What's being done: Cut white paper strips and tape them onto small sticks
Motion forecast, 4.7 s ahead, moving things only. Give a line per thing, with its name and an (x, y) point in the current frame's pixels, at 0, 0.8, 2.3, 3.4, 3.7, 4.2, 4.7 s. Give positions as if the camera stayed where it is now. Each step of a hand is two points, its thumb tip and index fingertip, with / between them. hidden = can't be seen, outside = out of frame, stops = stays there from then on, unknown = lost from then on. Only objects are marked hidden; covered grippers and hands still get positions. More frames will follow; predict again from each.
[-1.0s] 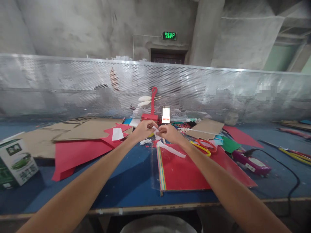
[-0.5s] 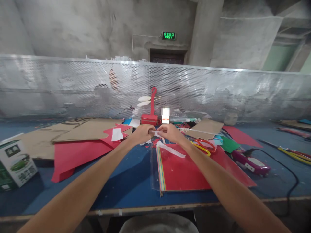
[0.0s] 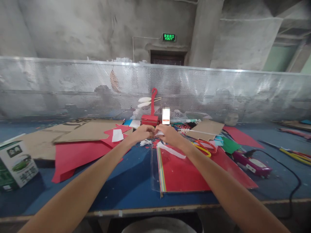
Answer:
right hand: (157, 137)/(155, 134) (157, 132)/(154, 134) (158, 129)/(162, 137) (155, 132)/(156, 131) stops

